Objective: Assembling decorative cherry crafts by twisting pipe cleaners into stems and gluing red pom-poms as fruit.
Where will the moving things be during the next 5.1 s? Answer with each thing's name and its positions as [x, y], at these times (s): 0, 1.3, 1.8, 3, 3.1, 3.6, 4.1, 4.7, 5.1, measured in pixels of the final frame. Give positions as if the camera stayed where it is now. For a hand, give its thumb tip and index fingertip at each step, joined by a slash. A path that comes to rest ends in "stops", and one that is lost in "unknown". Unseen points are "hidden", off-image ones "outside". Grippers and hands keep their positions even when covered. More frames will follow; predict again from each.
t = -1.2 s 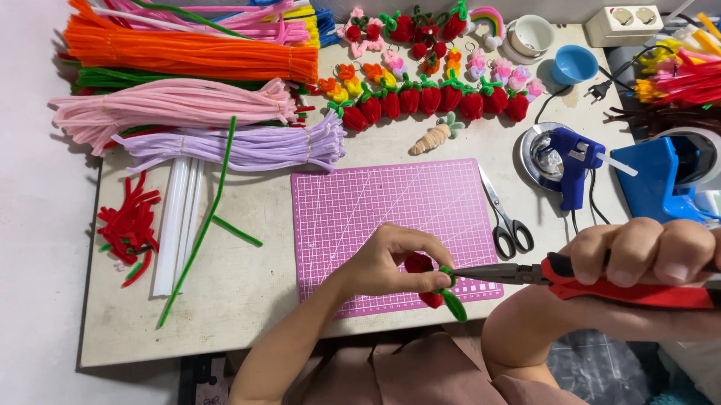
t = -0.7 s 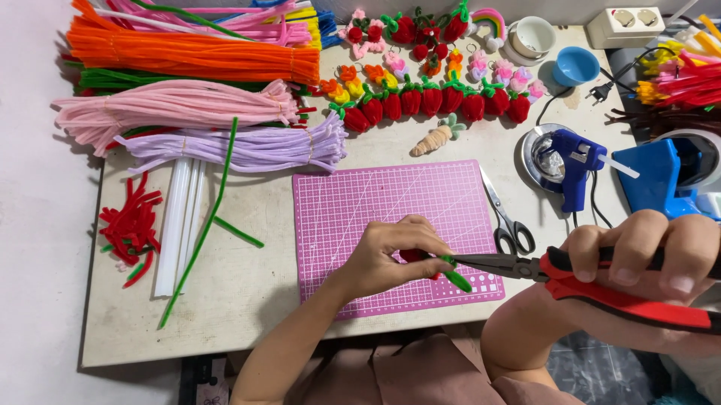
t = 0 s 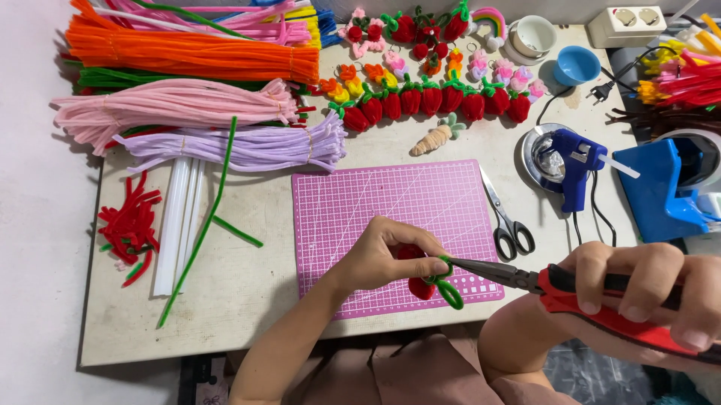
red pipe-cleaner cherries with green stem: [431, 279] [414, 293] [409, 291] [417, 218] [421, 213] [428, 215] [426, 205] [387, 213] [336, 210]
red-and-black needle-nose pliers: [557, 288] [546, 298] [538, 281] [529, 203] [530, 208] [539, 235] stops
left hand: [443, 271]/[447, 266] [435, 291]/[432, 286] [433, 292]/[424, 288] [415, 202]/[419, 178] [417, 208]/[419, 179] [419, 196]/[428, 181] [416, 210]/[426, 194] [349, 171]/[361, 171] [342, 233]/[300, 182]
right hand: [718, 351]/[691, 347] outside/[666, 326] [708, 310]/[658, 273] [496, 196]/[523, 162] [486, 200]/[514, 165] [458, 212]/[472, 174] [433, 201]/[426, 195] [394, 197]/[387, 200] [345, 194]/[336, 186]

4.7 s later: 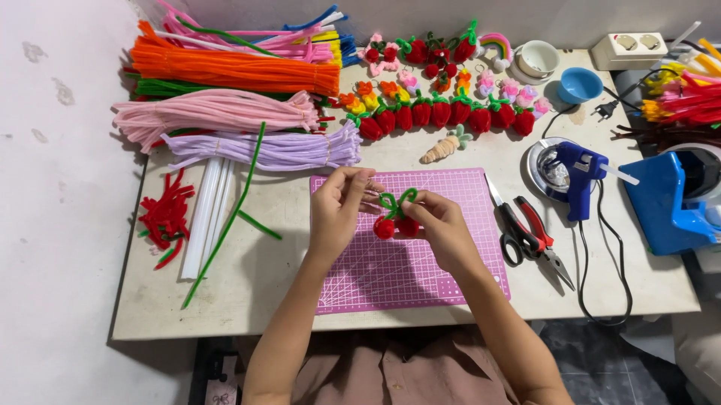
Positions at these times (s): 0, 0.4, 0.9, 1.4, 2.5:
red pipe-cleaner cherries with green stem: [397, 215] [350, 211] [333, 221] [324, 223] [280, 207]
left hand: [363, 173]/[373, 176] [355, 232]/[318, 185] [343, 245]/[311, 200] [325, 237]/[309, 202] [266, 232]/[262, 229]
right hand: [403, 202]/[397, 204] [358, 197]/[350, 190] [348, 209]/[336, 190] [338, 215]/[327, 199] [287, 206]/[295, 198]

